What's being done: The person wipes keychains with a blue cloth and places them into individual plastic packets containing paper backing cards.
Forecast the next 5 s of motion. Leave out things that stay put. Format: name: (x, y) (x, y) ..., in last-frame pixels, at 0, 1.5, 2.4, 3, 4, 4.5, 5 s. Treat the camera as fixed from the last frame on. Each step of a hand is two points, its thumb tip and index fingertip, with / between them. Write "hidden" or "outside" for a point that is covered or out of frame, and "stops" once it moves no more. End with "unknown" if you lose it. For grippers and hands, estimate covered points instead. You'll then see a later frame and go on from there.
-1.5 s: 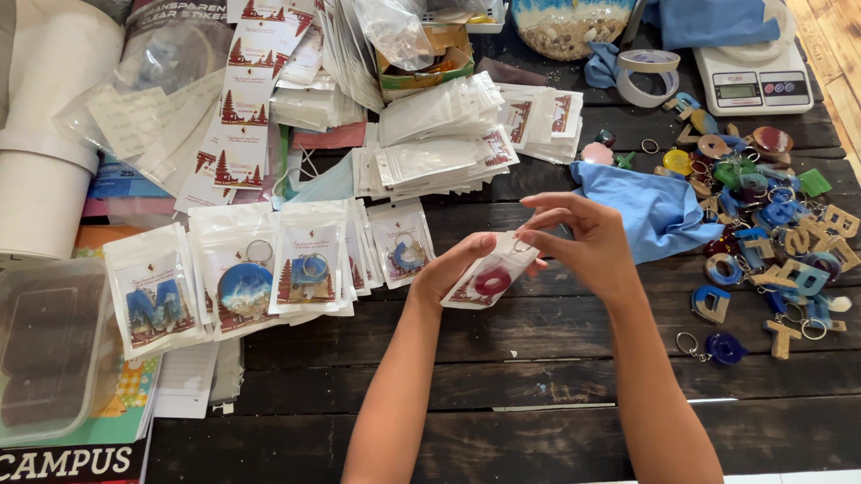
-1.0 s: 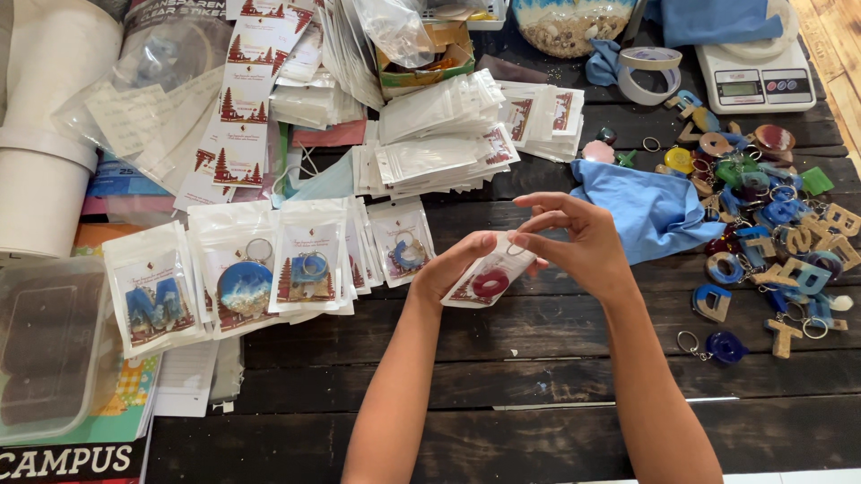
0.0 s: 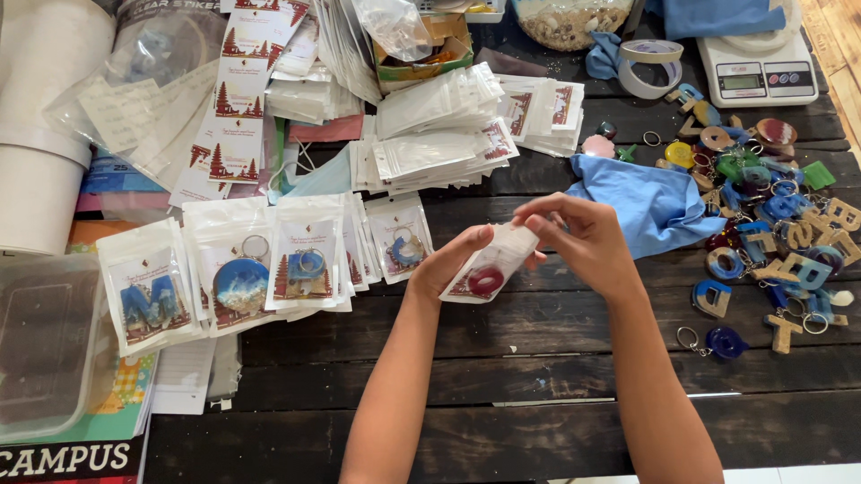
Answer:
red ring-shaped keychain: (486, 280) (484, 289) (496, 259) stops
plastic packet with backing card: (490, 263) (493, 268) (495, 237) stops
left hand: (499, 223)/(531, 237) (508, 220)/(537, 242) (482, 203)/(497, 205) (462, 204)/(490, 215) (474, 206)/(491, 213) (481, 210)/(490, 215) (493, 208)/(499, 205)
right hand: (521, 223)/(516, 217) (533, 221)/(490, 212) (498, 203)/(495, 218) (512, 198)/(504, 220) (505, 203)/(503, 225) (501, 202)/(500, 226) (496, 202)/(498, 224)

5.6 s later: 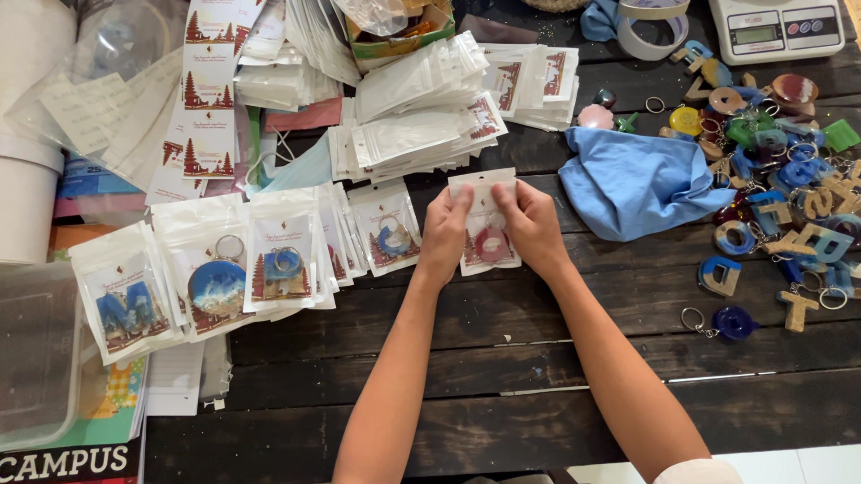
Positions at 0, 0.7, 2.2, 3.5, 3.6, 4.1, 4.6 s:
red ring-shaped keychain: (490, 243) (491, 245) (397, 238) stops
plastic packet with backing card: (486, 222) (487, 224) (388, 231) (388, 223) stops
plastic packet with backing card: hidden hidden hidden (423, 93) (439, 79) (508, 146) (497, 205)
left hand: (465, 193)/(481, 192) (454, 184)/(485, 180) (416, 315)/(426, 314) (391, 95)/(397, 110) (410, 78)/(416, 80) (477, 192)/(473, 192) (514, 329)/(518, 336)
right hand: (494, 187)/(493, 210) (500, 180)/(493, 212) (401, 234)/(426, 253) (454, 204)/(485, 232) (463, 198)/(484, 230) (534, 161)/(543, 159) (544, 153)/(540, 146)

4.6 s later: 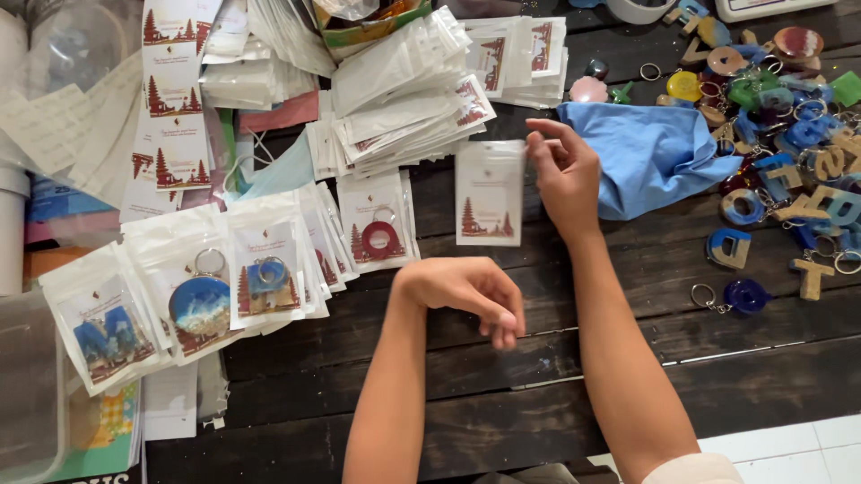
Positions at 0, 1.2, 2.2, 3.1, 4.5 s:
plastic packet with backing card: (490, 194) (464, 167) stops
blue wiping cloth: (643, 159) (764, 298) (539, 207) (557, 225) (527, 211)
blue letter D keychain: (728, 247) hidden (475, 158) (471, 163) (479, 172)
left hand: (516, 324)/(521, 330) (538, 314)/(538, 330) (461, 174)/(482, 169) (468, 174)/(480, 169) (450, 184)/(460, 169)
right hand: (536, 134)/(531, 127) (711, 246)/(768, 238) (550, 168)/(543, 157) (491, 177)/(478, 158) (571, 162)/(539, 174)

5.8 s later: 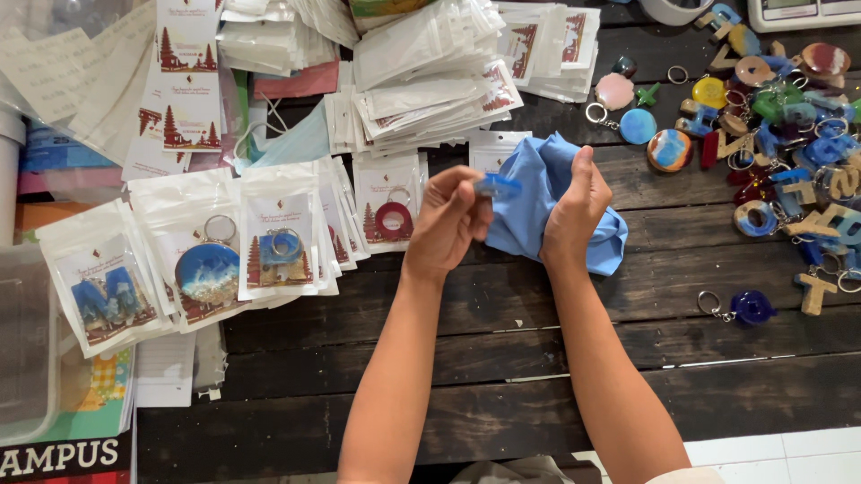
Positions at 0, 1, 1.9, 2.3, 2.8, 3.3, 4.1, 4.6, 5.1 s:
blue wiping cloth: (542, 202) (543, 200) (544, 201) (542, 201) (540, 187) (561, 221) (569, 223) stops
blue letter D keychain: (499, 187) (504, 184) (511, 195) (505, 168) (488, 153) (478, 154) (493, 157) (502, 159) (491, 157)
left hand: (466, 188)/(491, 185) (482, 195)/(496, 187) (487, 204)/(502, 195) (484, 187)/(503, 178) (470, 161)/(492, 164) (472, 158)/(482, 175) (480, 164)/(492, 182) (474, 163)/(492, 177) (475, 163)/(497, 174)
right hand: (586, 152)/(550, 164) (585, 147)/(549, 166) (586, 149)/(552, 169) (583, 149)/(549, 172) (568, 173)/(543, 188) (503, 191)/(497, 218) (502, 190)/(481, 193) (495, 195)/(475, 189) (524, 181)/(504, 183)

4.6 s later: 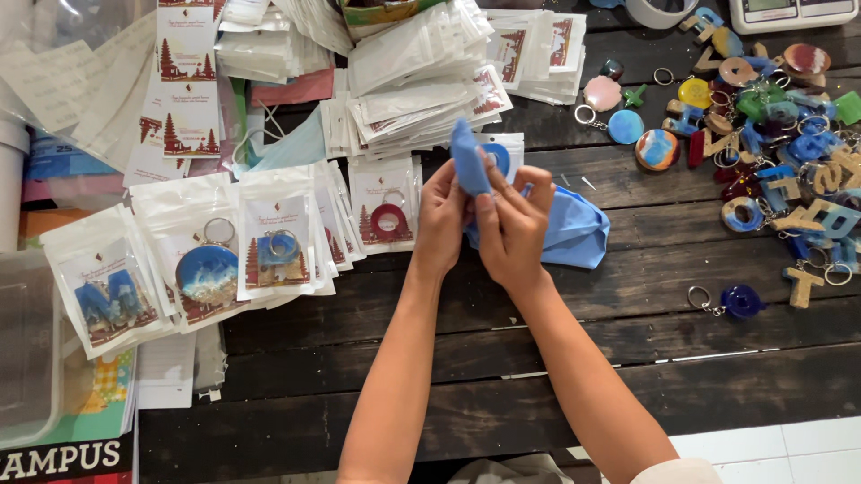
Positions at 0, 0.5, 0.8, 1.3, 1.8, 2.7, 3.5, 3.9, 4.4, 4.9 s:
blue wiping cloth: (558, 219) (559, 221) (561, 221) (560, 221) (561, 222) (556, 220) (556, 220) (527, 194) (511, 224) (504, 223)
blue letter D keychain: (492, 159) (481, 157) (482, 159) (486, 162) (484, 163) (452, 150) (458, 153) (473, 159) (488, 171) (492, 164)
left hand: (465, 164)/(483, 177) (465, 163)/(487, 174) (470, 167)/(491, 173) (476, 169)/(498, 175) (474, 169)/(495, 173) (439, 164)/(456, 165) (443, 160)/(463, 163) (443, 162)/(471, 170) (461, 166)/(486, 177) (469, 165)/(492, 174)
right hand: (485, 193)/(466, 188) (513, 180)/(494, 182) (513, 180)/(491, 175) (516, 184)/(496, 175) (511, 185)/(488, 180) (492, 193)/(473, 195) (499, 190)/(477, 190) (558, 176)/(533, 201) (506, 175)/(495, 177) (514, 162)/(509, 194)

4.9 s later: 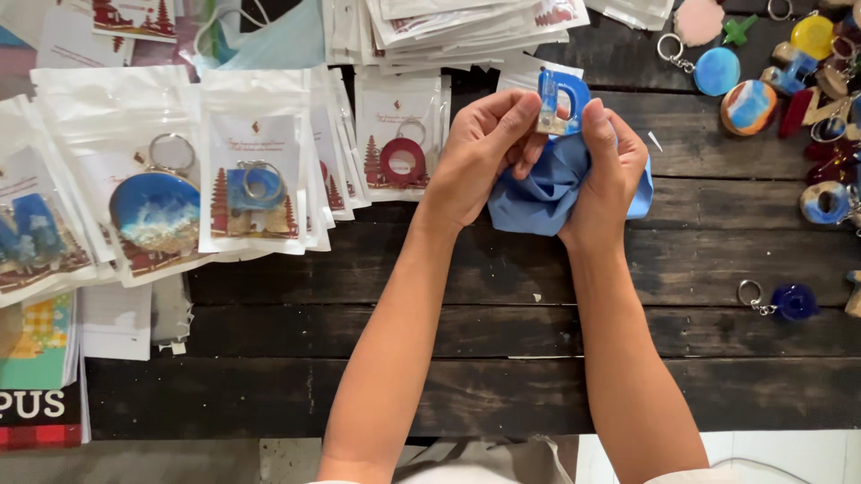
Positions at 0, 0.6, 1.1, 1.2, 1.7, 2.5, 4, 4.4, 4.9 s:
plastic packet with backing card: (525, 77) (525, 77) (525, 77) (525, 77) (525, 77) (537, 131) (532, 157) (541, 163) (542, 168)
blue wiping cloth: (554, 181) (559, 183) (565, 172) (575, 162) (668, 155) (720, 156) stops
blue letter D keychain: (562, 102) (571, 105) (548, 100) (545, 103) (542, 99) (597, 95) (623, 95) (630, 90) (632, 91)
left hand: (533, 99)/(559, 116) (540, 104)/(565, 119) (541, 102)/(550, 111) (535, 100)/(546, 104) (531, 106)/(532, 88) (520, 121)/(509, 73) (513, 87)/(583, 91) (535, 96)/(600, 118) (528, 96)/(599, 131)
right hand: (594, 103)/(573, 145) (604, 107)/(576, 136) (644, 90)/(592, 111) (663, 87)/(622, 94) (811, 110)/(792, 125) (600, 88)/(597, 93) (656, 84)/(635, 80) (665, 82)/(646, 80) (668, 83)/(649, 80)

